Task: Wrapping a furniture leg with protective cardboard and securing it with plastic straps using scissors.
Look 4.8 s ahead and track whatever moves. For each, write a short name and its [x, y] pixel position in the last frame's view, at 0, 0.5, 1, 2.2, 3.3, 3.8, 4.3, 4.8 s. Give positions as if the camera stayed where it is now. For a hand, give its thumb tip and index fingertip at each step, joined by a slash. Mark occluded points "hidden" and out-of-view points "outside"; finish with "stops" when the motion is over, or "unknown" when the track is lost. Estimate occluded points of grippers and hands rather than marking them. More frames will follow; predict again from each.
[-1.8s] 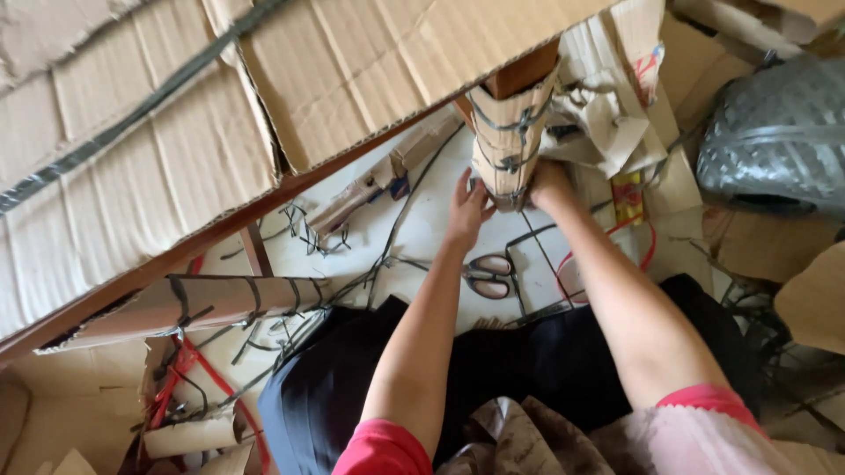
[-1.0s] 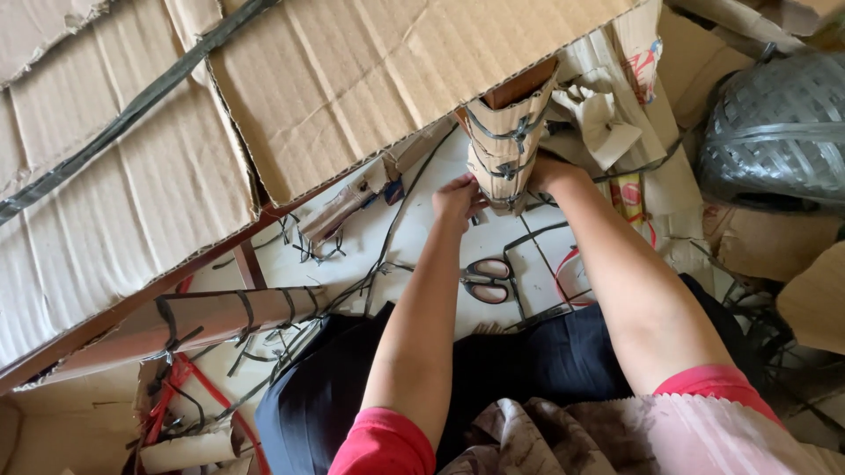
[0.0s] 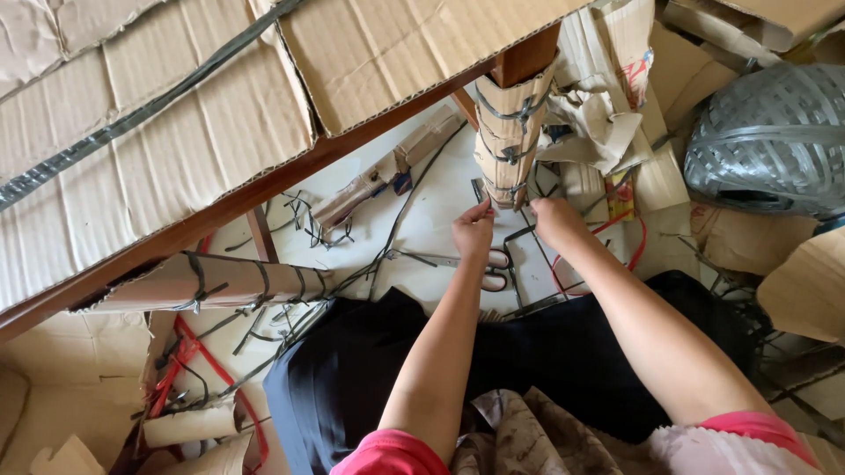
left hand: [494, 209]/[488, 200] [502, 234]/[503, 219] [510, 236]/[509, 230] [505, 215]/[506, 219] [496, 212]/[495, 221] [493, 212]/[502, 224] [486, 216]/[496, 218] [487, 218]/[499, 217]
right hand: [538, 217]/[532, 215] [510, 220]/[513, 217] [500, 213]/[510, 211] [509, 209]/[516, 209] [505, 211]/[506, 214] [514, 207]/[520, 213] [528, 209]/[531, 209] [520, 214]/[521, 211]

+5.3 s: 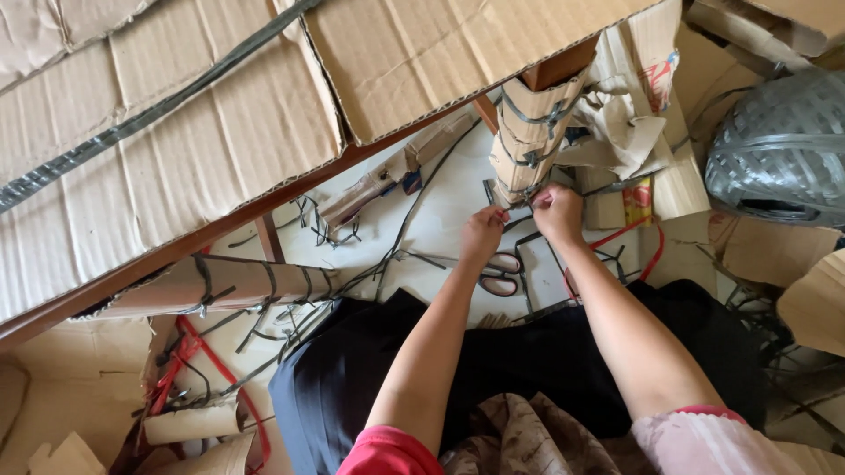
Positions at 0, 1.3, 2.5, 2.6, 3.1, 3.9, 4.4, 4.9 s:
right hand: [535, 203]/[533, 204] [524, 223]/[521, 215] [518, 229]/[520, 220] [518, 229]/[517, 220] [506, 230]/[510, 226] [515, 217]/[519, 215] [512, 215]/[524, 215] [512, 224]/[519, 211]

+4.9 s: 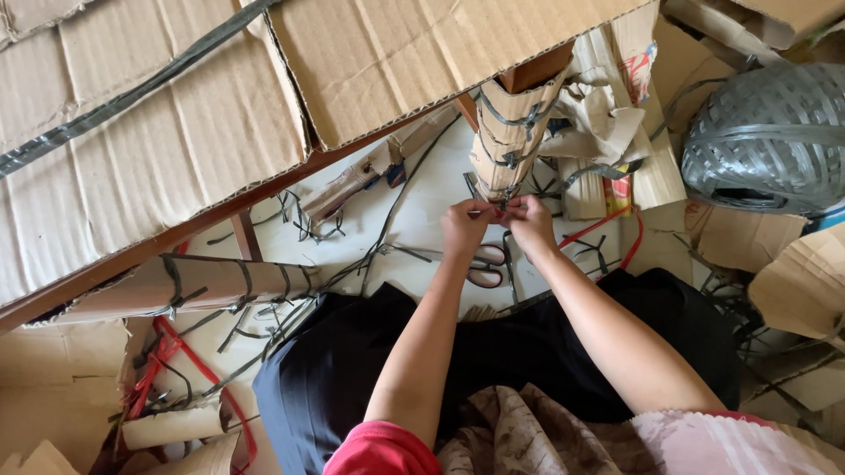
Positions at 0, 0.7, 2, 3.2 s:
metal scissors with dark handles: [471, 264] [471, 264] [606, 244] [554, 232]
gray plastic strap: [500, 208] [510, 201] [515, 193] [498, 203]
left hand: [489, 213]/[491, 209] [485, 205]/[486, 207] [516, 193]/[521, 193] [493, 215]/[504, 227]
right hand: [500, 216]/[508, 202] [541, 204]/[541, 203] [643, 261]/[641, 250] [552, 235]/[578, 256]

